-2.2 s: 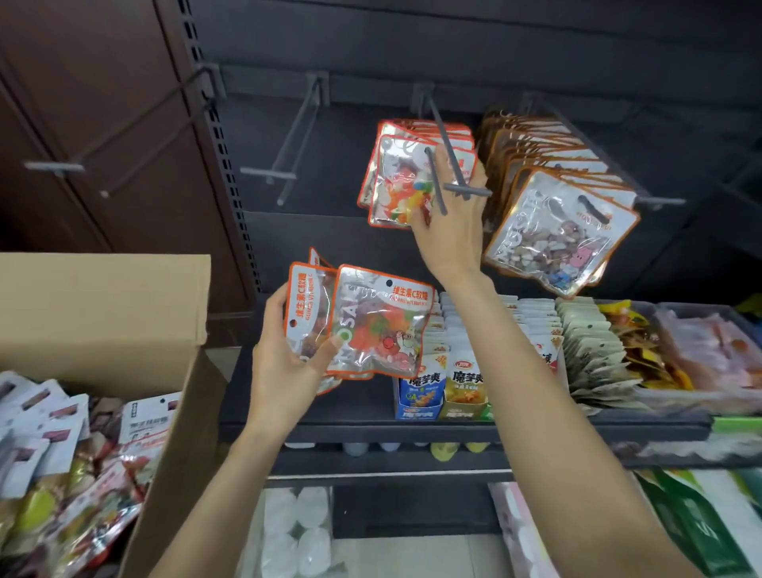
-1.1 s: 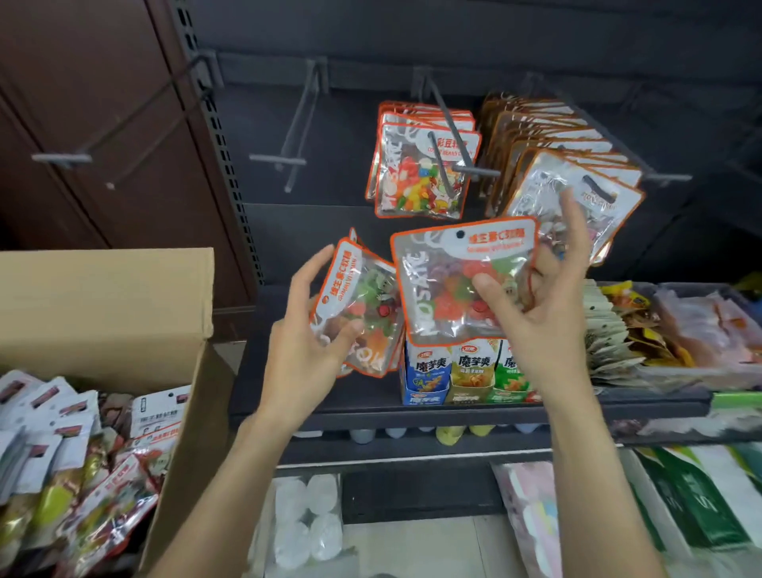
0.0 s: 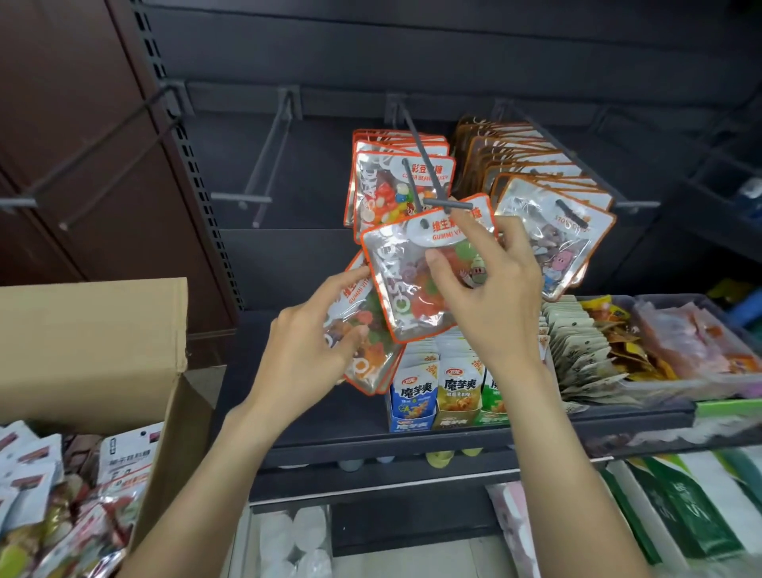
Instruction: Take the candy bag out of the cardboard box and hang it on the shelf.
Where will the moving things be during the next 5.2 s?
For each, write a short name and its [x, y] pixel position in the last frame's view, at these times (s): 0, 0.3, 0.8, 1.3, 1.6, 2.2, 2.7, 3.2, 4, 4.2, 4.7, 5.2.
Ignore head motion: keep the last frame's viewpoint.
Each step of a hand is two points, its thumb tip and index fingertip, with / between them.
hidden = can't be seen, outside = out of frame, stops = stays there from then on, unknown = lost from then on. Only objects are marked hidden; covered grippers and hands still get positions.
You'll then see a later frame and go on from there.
orange-edged vitamin gummy bag: [429, 267] [412, 219] [403, 202] [403, 202] [403, 202] [403, 202] hidden hidden hidden hidden hidden hidden
orange-edged vitamin gummy bag: [366, 330] [357, 327] [322, 342] [389, 309] [415, 315] [428, 282] [405, 207] [398, 203] [398, 203] [398, 203] [398, 203] hidden
orange-edged vitamin gummy bag: hidden hidden hidden [346, 358] [348, 367] [386, 366] [352, 335] [342, 349] [428, 281] [422, 273] [431, 269] [411, 213]
orange-edged vitamin gummy bag: hidden hidden hidden [314, 281] [331, 277] [335, 271] [338, 266] [331, 272] [365, 325] [360, 319] [369, 309] [341, 309]
left hand: [359, 330]/[370, 270] [346, 330]/[349, 273] [327, 335]/[305, 285] [347, 343]/[303, 288] [320, 327]/[337, 316] [387, 329]/[371, 293] [342, 309]/[332, 290] [334, 320]/[325, 299] [400, 307]/[385, 253] [393, 300]/[377, 245] [398, 294]/[386, 239] [333, 297]/[318, 256]
right hand: [437, 245]/[452, 208] [418, 218]/[435, 183] [359, 318]/[378, 275] [410, 313]/[434, 302] [437, 334]/[479, 308] [440, 300]/[474, 268] [404, 220]/[436, 213] [381, 314]/[388, 291] [474, 253]/[473, 221] [459, 242]/[459, 211] [429, 263]/[460, 209] [415, 216]/[439, 190]

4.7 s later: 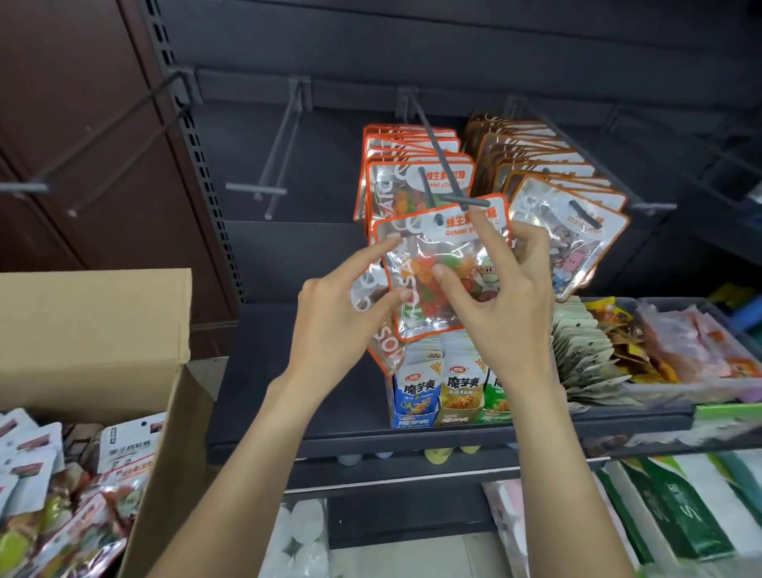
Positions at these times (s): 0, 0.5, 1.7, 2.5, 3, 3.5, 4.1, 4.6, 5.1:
orange-edged vitamin gummy bag: [443, 267] [421, 210] hidden hidden hidden hidden hidden hidden hidden
orange-edged vitamin gummy bag: [376, 305] [347, 304] [402, 215] [414, 203] stops
orange-edged jelly bean bag: [77, 540] [77, 540] [77, 540] [77, 540] [77, 540] [77, 540] [77, 540] [94, 535] [111, 461]
orange-edged vitamin gummy bag: hidden hidden hidden hidden hidden [61, 498] [61, 498] [78, 496] [107, 400]
left hand: [409, 291]/[399, 235] [342, 292]/[329, 250] [381, 224]/[368, 156] [375, 250]/[368, 220] [71, 565]/[74, 515] outside [64, 539]/[90, 451] [68, 565]/[110, 442] outside/[112, 508]
right hand: [441, 260]/[474, 207] [425, 213]/[451, 187] [415, 240]/[444, 194] [447, 282]/[440, 260] [230, 476]/[215, 464] [57, 498]/[74, 452] [87, 533]/[136, 455] [80, 529]/[111, 471] [124, 467]/[141, 418]

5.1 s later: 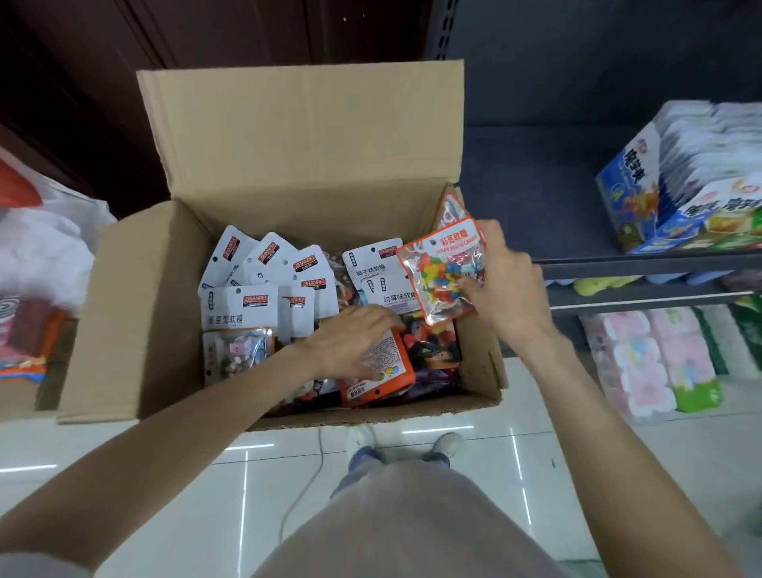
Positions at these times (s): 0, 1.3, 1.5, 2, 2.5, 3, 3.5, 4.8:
orange-edged jelly bean bag: [445, 271] outside outside outside outside outside outside outside
orange-edged vitamin gummy bag: [451, 211] outside outside outside outside outside outside outside
orange-edged jelly bean bag: [376, 365] outside outside outside outside outside outside outside
left hand: [384, 372]/[406, 315] [708, 297]/[709, 290] outside outside outside outside outside outside
right hand: [459, 276]/[471, 231] outside outside outside outside outside outside outside

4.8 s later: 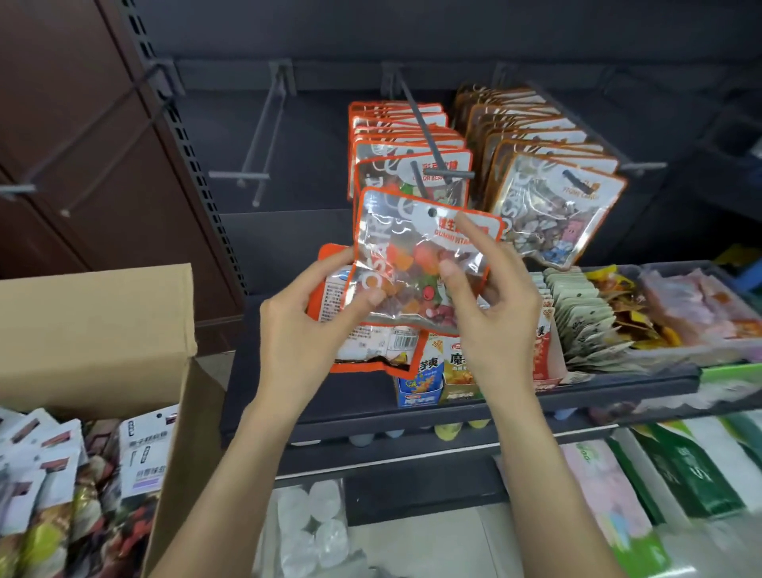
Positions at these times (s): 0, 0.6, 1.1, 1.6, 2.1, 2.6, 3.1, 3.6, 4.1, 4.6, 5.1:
orange-edged vitamin gummy bag: [423, 262] [394, 203] [412, 210] [412, 210] [412, 210] hidden hidden hidden hidden hidden hidden
orange-edged jelly bean bag: [363, 322] [346, 296] [355, 296] [466, 304] [428, 236] [416, 219] [412, 193] [408, 198] stops
left hand: [378, 289]/[359, 246] [326, 262]/[328, 237] [347, 286]/[316, 235] [451, 338]/[452, 302] [416, 256]/[403, 201] [405, 239]/[397, 187] [398, 216]/[392, 165] [375, 242]/[360, 200] [154, 477]/[164, 458] outside/[4, 475] [59, 459]/[73, 419]
right hand: [448, 256]/[463, 212] [412, 202]/[432, 178] [435, 266]/[442, 237] [487, 281]/[478, 282] [443, 178]/[453, 174] [429, 208]/[455, 170] [416, 208]/[431, 165] [433, 237]/[434, 208] [275, 417]/[263, 404] [105, 468]/[102, 445] [147, 487]/[159, 427]

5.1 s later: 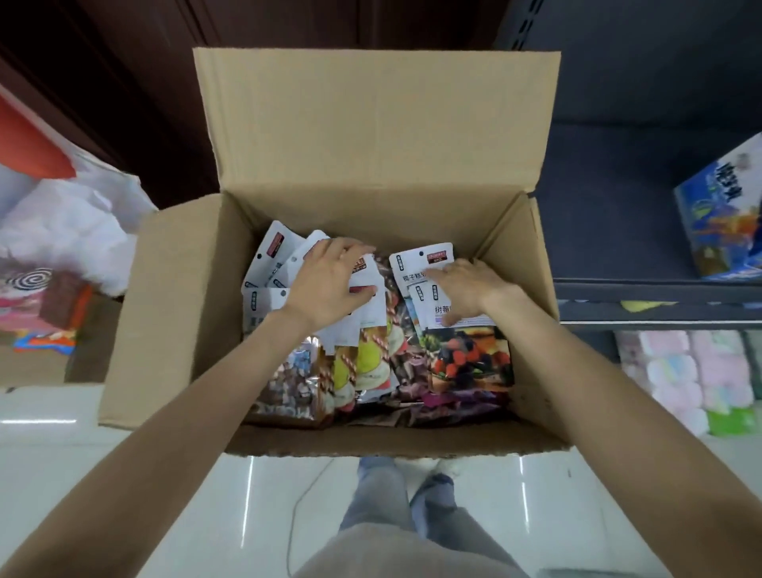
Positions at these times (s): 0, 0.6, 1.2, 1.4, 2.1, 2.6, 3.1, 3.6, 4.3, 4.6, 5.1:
white raspberry gummy pouch: [462, 334] [473, 347] [534, 313] [582, 329] outside outside outside outside outside outside outside
white raspberry gummy pouch: hidden hidden [539, 238] [609, 263] hidden hidden outside outside outside outside outside
white coconut gummy pouch: [420, 268] [439, 283] [478, 242] [532, 251] outside outside outside outside outside outside outside
left hand: [371, 286]/[368, 247] [421, 260]/[420, 252] [489, 207]/[490, 207] [564, 267]/[559, 232] outside outside outside outside outside outside outside
right hand: [442, 322]/[426, 266] [488, 296]/[465, 289] [570, 290]/[592, 269] [618, 302]/[673, 284] outside outside outside outside outside outside outside

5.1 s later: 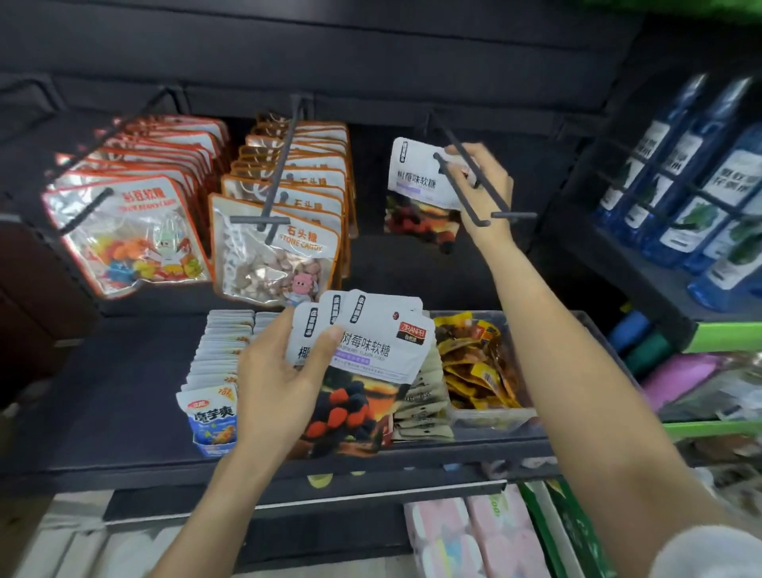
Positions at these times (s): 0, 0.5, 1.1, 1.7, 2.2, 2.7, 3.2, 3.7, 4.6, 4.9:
white raspberry gummy pouch: [363, 375] [408, 357] [490, 323] [497, 287] [424, 186] [448, 179] [448, 179] [448, 179] hidden hidden
white raspberry gummy pouch: [332, 310] [371, 289] [405, 386] [404, 395] [404, 348] [491, 337] [501, 316] [490, 305] [434, 195] [436, 178]
white coconut gummy pouch: [305, 340] [344, 322] [379, 325] [379, 336] [349, 310] [429, 327] [433, 271] [407, 316] [415, 336] [458, 298]
left hand: [341, 321]/[340, 313] [383, 305]/[383, 289] [418, 316]/[414, 310] [416, 333]/[422, 309] [386, 292]/[381, 275] [444, 267]/[464, 264] [440, 205]/[440, 217] [412, 233]/[406, 244] [409, 259]/[404, 270] [446, 222]/[446, 232]
right hand: [450, 171]/[443, 179] [474, 308]/[477, 282] [531, 233]/[529, 222] [508, 204]/[492, 193] [480, 182]/[470, 169] [519, 302]/[529, 288] [540, 285]/[549, 269] [518, 246]/[518, 219] [461, 179]/[451, 153] [562, 203]/[499, 216]

